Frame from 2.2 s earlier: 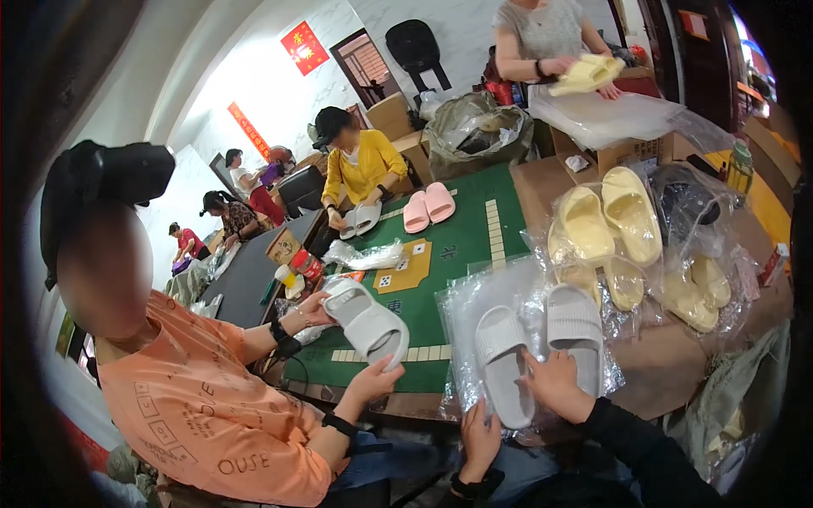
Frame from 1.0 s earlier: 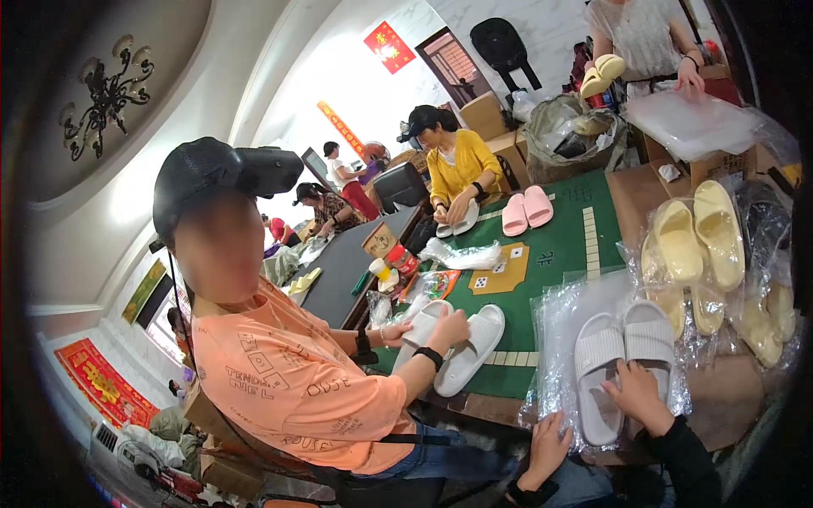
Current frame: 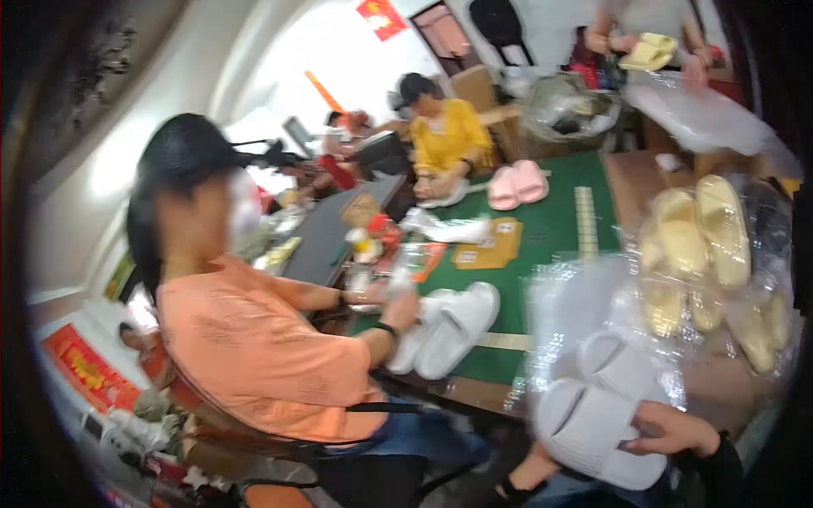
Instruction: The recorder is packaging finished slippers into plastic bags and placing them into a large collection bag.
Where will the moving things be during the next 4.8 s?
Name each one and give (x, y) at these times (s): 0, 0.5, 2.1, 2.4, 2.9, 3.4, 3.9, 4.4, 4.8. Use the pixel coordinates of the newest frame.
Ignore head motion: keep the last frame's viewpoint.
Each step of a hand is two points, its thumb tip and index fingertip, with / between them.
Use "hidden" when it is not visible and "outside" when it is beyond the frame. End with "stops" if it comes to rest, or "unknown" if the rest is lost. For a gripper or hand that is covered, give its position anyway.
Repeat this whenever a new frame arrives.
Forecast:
pair of light gray slippers: (605, 417) (604, 475) (612, 482) (629, 442) (627, 434) (627, 430) (623, 410) (604, 384) (597, 372)
clear plastic bag: (591, 330) (591, 330) (611, 346) (615, 333) (598, 337) (595, 346) (597, 348) (592, 355) (594, 355)
left hand: (575, 446)/(581, 423) (564, 450)/(572, 419) (564, 419)/(566, 412) (566, 415)/(576, 400) (569, 404)/(573, 398) (579, 410)/(583, 403) (586, 431)/(594, 422) (603, 441)/(613, 430) (606, 450)/(617, 437)
right hand: (628, 450)/(622, 422) (636, 490)/(616, 475) (635, 495)/(615, 478) (641, 460)/(634, 437) (634, 463)/(636, 438) (628, 457)/(637, 440) (613, 444)/(628, 420) (602, 414)/(611, 391) (595, 407)/(604, 381)

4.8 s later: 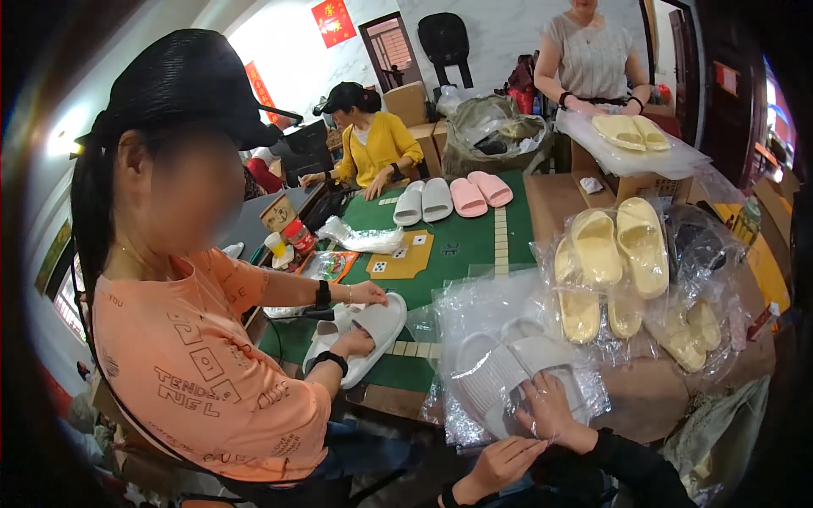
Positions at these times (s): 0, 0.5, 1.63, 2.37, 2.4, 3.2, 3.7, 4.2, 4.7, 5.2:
pair of light gray slippers: (517, 378) (514, 374) (514, 375) (517, 374) (516, 375) (510, 370) (506, 366) (500, 366) (497, 359) (520, 379)
clear plastic bag: (511, 359) (510, 357) (511, 361) (514, 364) (514, 365) (508, 363) (503, 363) (504, 362) (497, 359) (520, 379)
left hand: (535, 452)/(545, 439) (540, 455)/(544, 442) (471, 421)/(424, 399) (500, 434)/(463, 406) (500, 434)/(459, 406) (498, 430)/(482, 422) (505, 430)/(507, 427) (485, 429)/(498, 419) (491, 426)/(489, 416) (527, 447)/(534, 437)
right hand: (518, 412)/(525, 387) (510, 400)/(515, 366) (521, 414)/(519, 377) (521, 439)/(520, 388) (521, 443)/(519, 391) (550, 429)/(548, 388) (553, 425)/(556, 387) (649, 413)/(628, 443) (559, 450)/(560, 404) (547, 433)/(531, 403)

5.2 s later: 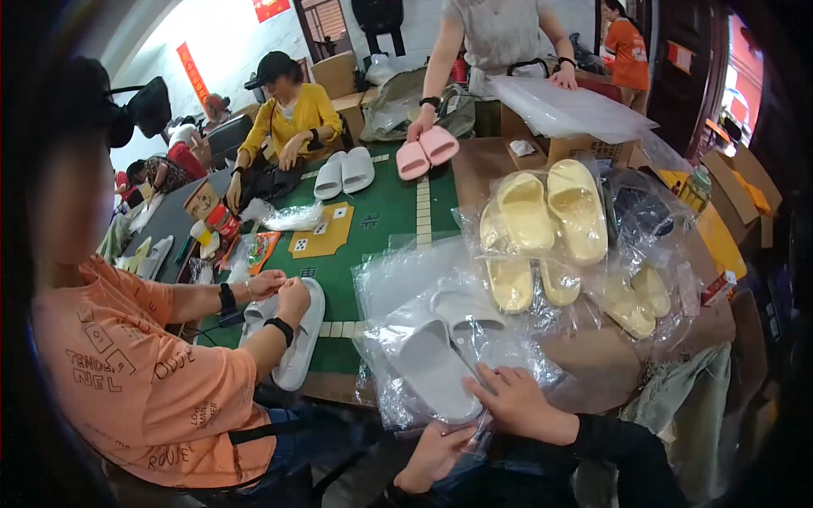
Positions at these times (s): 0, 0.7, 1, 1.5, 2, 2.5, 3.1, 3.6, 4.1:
pair of light gray slippers: (451, 356) (497, 351) (482, 368) (477, 369) (465, 378) (464, 376) (465, 412) (493, 379) (542, 366)
clear plastic bag: (451, 356) (497, 351) (482, 368) (477, 369) (461, 383) (460, 380) (461, 417) (493, 379) (541, 369)
left hand: (469, 426)/(475, 415) (396, 384)/(366, 373) (396, 373)/(378, 360) (387, 348)/(372, 338) (388, 353)/(401, 348) (376, 354)/(385, 343) (456, 391)/(451, 367) (491, 394)/(493, 372) (462, 416)/(454, 396)
right hand: (489, 409)/(465, 381) (557, 390)/(561, 359) (544, 406)/(543, 374) (539, 401)/(533, 376) (539, 409)/(531, 385) (536, 405)/(528, 383) (544, 419)/(523, 407) (571, 399)/(559, 386) (620, 408)/(628, 375)

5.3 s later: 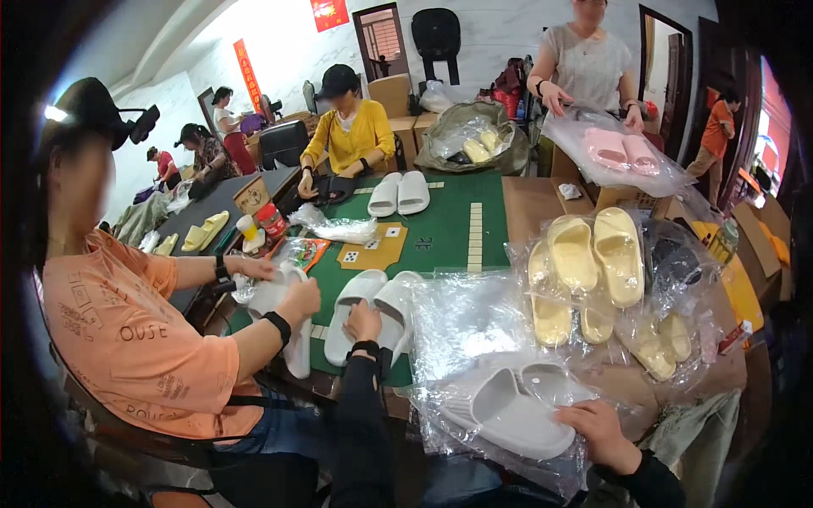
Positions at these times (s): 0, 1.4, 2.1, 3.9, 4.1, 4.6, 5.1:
pair of light gray slippers: (511, 406) (576, 243) (539, 255) hidden (689, 448) (682, 444) (655, 465)
clear plastic bag: (508, 410) (572, 245) (539, 255) hidden (689, 448) (682, 444) (655, 465)
pair of light gray slippers: (373, 317) (478, 343) stops
bagged pair of yellow slippers: (594, 255) (594, 255) (606, 249) hidden hidden hidden (631, 500)
large green woven sack: (692, 444) (692, 444) (692, 444) (692, 444) (692, 444) (692, 444) (706, 485)
left hand: (377, 309)/(364, 306) (522, 433)/(529, 420) (527, 467)/(537, 457) (626, 490)/(623, 488) (635, 484)/(630, 481) (644, 488)/(646, 489) (637, 473)/(643, 478)
right hand: (571, 430)/(557, 415) (594, 270)/(592, 252) (579, 285)/(568, 269) unknown

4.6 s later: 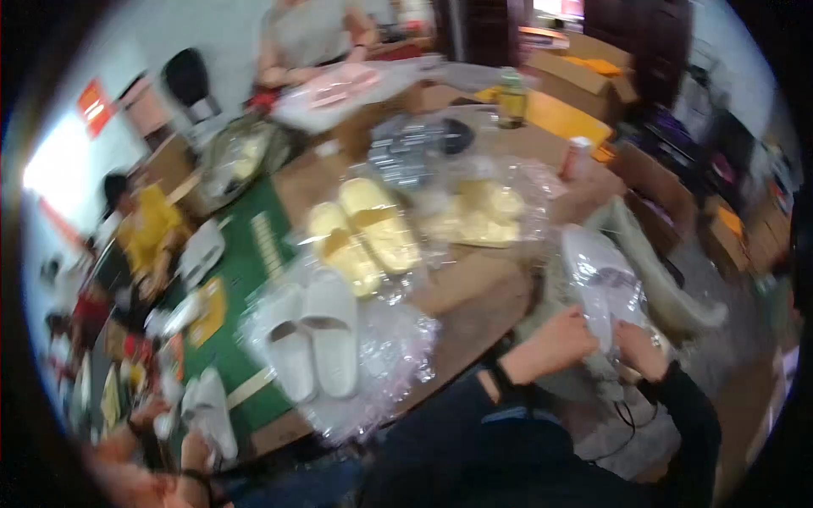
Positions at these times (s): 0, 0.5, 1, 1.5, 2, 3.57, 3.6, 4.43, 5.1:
pair of light gray slippers: (601, 282) (595, 310) (606, 328) (620, 318) (620, 318) (620, 318) (620, 318) (620, 318) hidden
clear plastic bag: (601, 282) (595, 310) (606, 328) (620, 318) (620, 318) (620, 318) (620, 318) (620, 318) hidden
bagged pair of yellow slippers: hidden (599, 353) (591, 294) (593, 287) stops
bagged black and gray slippers: (419, 146) (419, 146) (419, 146) (419, 146) (419, 146) (446, 142) (446, 139) (640, 153) (649, 314)
large green woven sack: (616, 311) (645, 314) (642, 314) (611, 311) (618, 321) (620, 315) (621, 315) (625, 331) (633, 316)
left hand: (581, 350)/(584, 350) (555, 345)/(566, 345) (553, 340)/(567, 339) (556, 342)/(566, 339) (544, 364)/(557, 353) (535, 368)/(547, 356) (535, 368)/(547, 357) (535, 331)/(541, 327) (540, 322)/(547, 319)
right hand: (616, 342)/(613, 334) (601, 369)/(601, 365) (613, 375)/(607, 381) (621, 285)/(610, 255) (431, 212)/(395, 160) (449, 178)/(438, 167) (450, 169)/(438, 157) (726, 183)/(730, 154) (697, 322)/(685, 303)

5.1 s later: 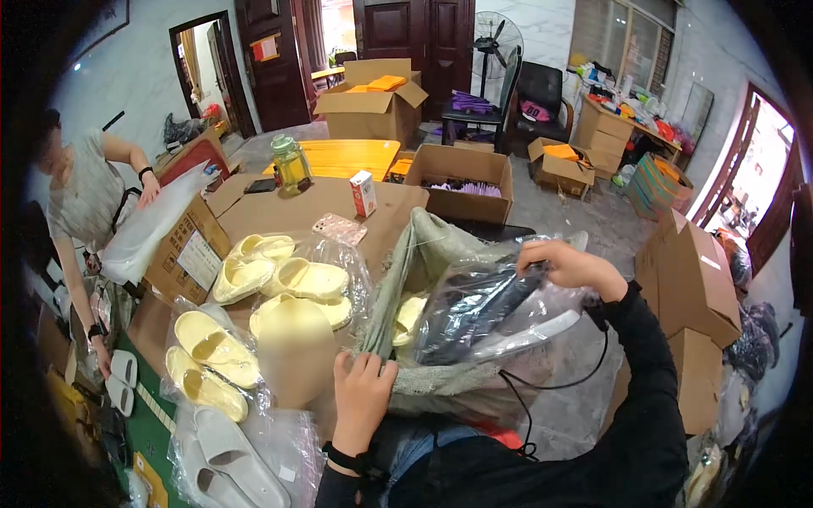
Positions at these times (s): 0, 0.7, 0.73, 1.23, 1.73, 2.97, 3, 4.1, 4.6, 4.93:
bagged black and gray slippers: (483, 309) (457, 316) (457, 311) (464, 337) stops
large green woven sack: (464, 324) (467, 331) (468, 330) (451, 335) (487, 326) (484, 316) (479, 315) (485, 328) (488, 329) (508, 315)
left hand: (383, 374)/(388, 369) (411, 372)/(423, 362) (409, 372)/(421, 363) (419, 410)/(427, 394) (456, 420)/(460, 411) (428, 402)/(435, 400) (432, 400)/(439, 397) (432, 416)/(430, 405) (436, 413)/(438, 403) (446, 411)/(449, 401)
right hand: (545, 279)/(519, 273) (506, 352)/(472, 349) (509, 354)/(474, 351) (542, 333)/(544, 308) (536, 365)/(539, 359) (564, 375)/(567, 367) (573, 367)/(576, 359) (565, 282)/(566, 288) (580, 296)/(584, 294) (601, 263)/(595, 263)

